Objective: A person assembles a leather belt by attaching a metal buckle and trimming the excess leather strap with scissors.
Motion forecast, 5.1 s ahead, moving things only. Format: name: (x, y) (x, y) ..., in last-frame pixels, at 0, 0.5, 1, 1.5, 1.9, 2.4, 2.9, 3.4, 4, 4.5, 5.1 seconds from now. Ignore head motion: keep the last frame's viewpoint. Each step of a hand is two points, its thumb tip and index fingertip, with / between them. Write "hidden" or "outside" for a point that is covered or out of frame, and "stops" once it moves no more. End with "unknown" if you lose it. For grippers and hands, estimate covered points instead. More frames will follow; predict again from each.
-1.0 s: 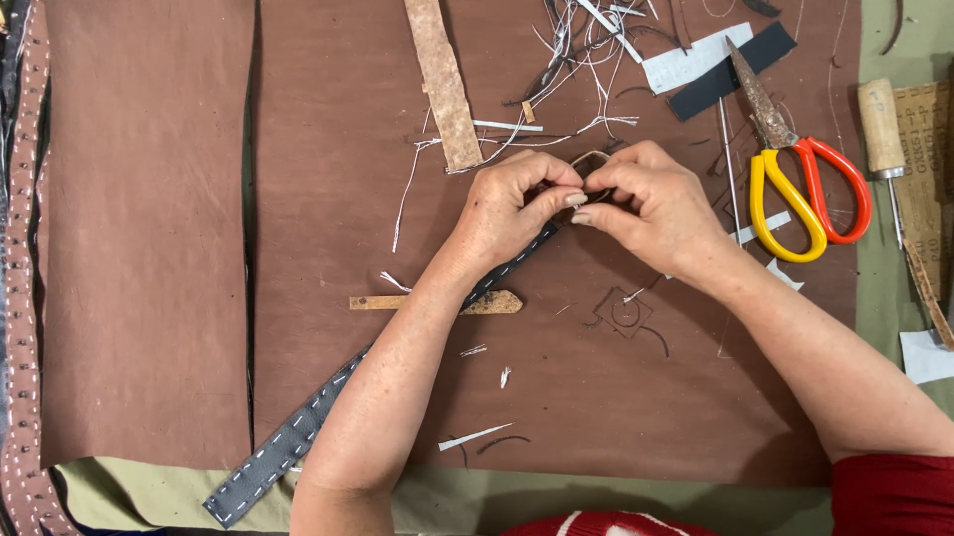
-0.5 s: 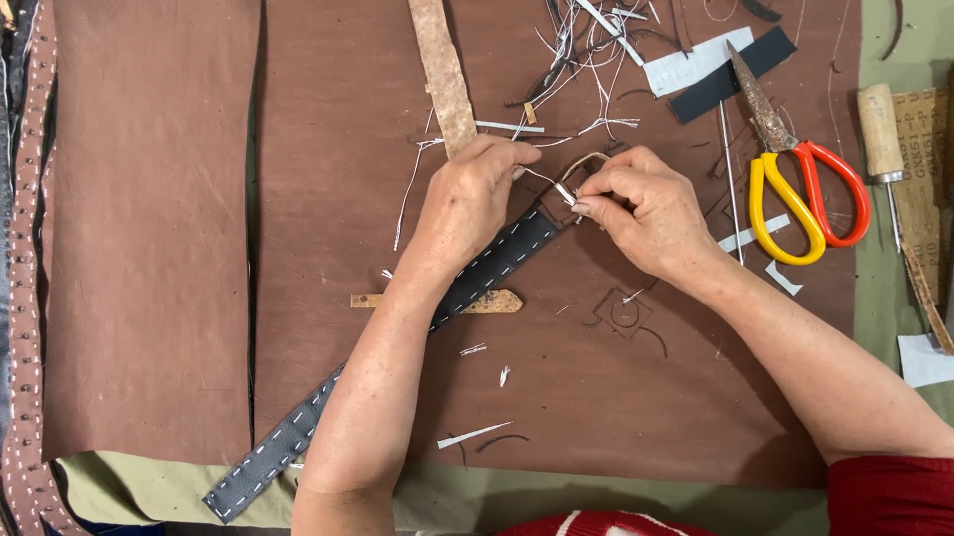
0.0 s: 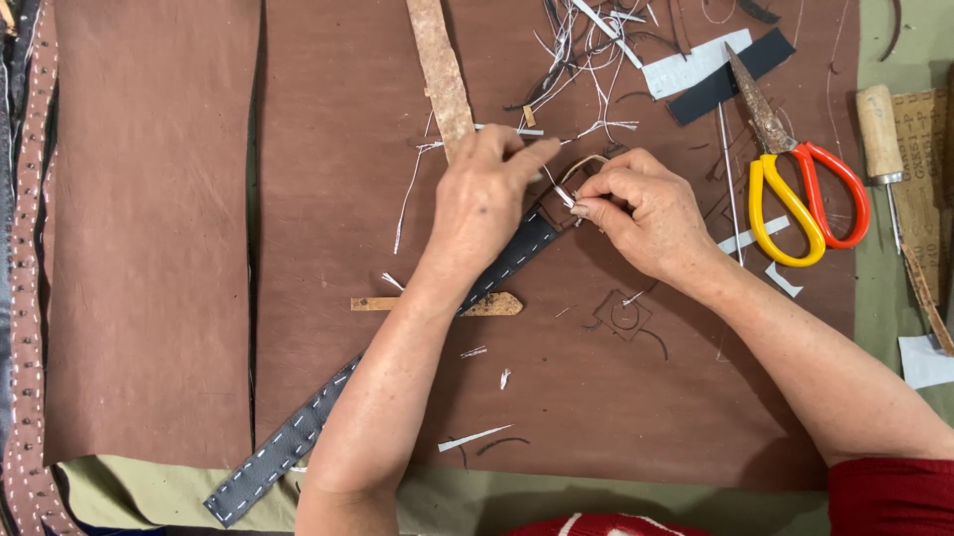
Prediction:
metal belt buckle: (578, 182) (576, 183) (577, 182) (578, 180) (576, 181) (577, 181) (576, 189) (572, 210) (573, 206) (570, 207) (587, 198)
left hand: (533, 169)/(550, 155) (527, 159)/(534, 157) (535, 167)/(532, 171) (534, 197)/(518, 197) (558, 159)/(550, 178) (568, 162)/(563, 172) (574, 167)/(567, 175) (582, 171)/(577, 179) (559, 191)/(563, 176) (565, 192)/(566, 176) (566, 193)/(567, 185)
right hand: (583, 197)/(578, 195) (582, 197)/(579, 195) (582, 196)/(579, 193) (581, 194)/(578, 193) (582, 194)/(578, 192) (582, 195)/(579, 192) (583, 182)/(579, 175) (572, 184)/(569, 173) (570, 177)/(569, 177) (570, 177)/(571, 180) (603, 179)/(586, 165)

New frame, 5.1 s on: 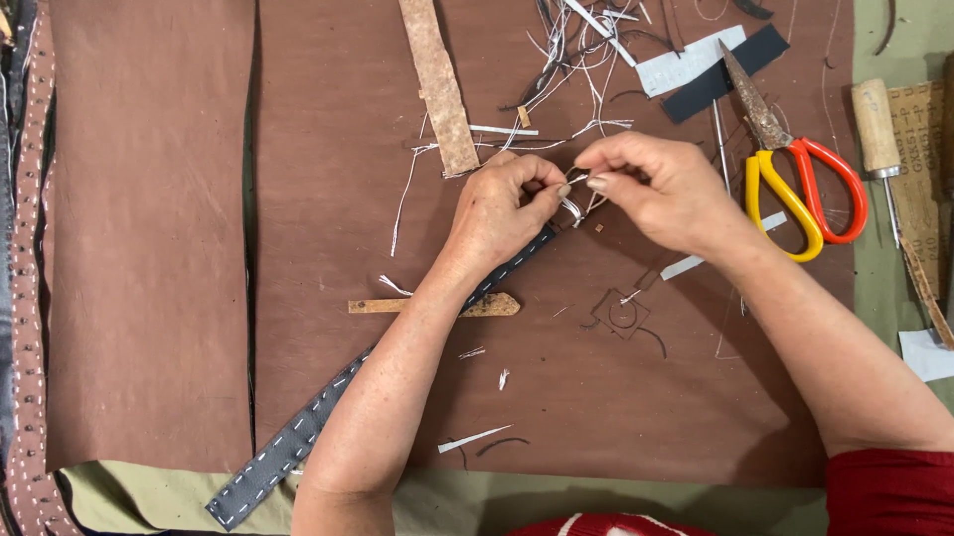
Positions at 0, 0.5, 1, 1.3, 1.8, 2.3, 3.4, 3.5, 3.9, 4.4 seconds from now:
white thread: (572, 197) (577, 213) (579, 214) (579, 216) (579, 214) (575, 212) stops
left hand: (560, 193)/(561, 186) (565, 202)/(568, 197) (565, 207)/(567, 200) (569, 207)/(569, 200) (569, 203)/(571, 201) (557, 197)/(568, 173) (553, 170)/(550, 162) (550, 171)/(551, 158) (550, 177)/(550, 173) (544, 162)/(551, 152)
right hand: (596, 179)/(579, 166) (581, 192)/(577, 183) (575, 189)/(575, 182) (577, 183)/(578, 175) (609, 168)/(596, 164) (604, 227)/(592, 221) (604, 274)/(566, 256) (595, 270)/(568, 254) (599, 259)/(591, 261) (595, 205)/(591, 207)

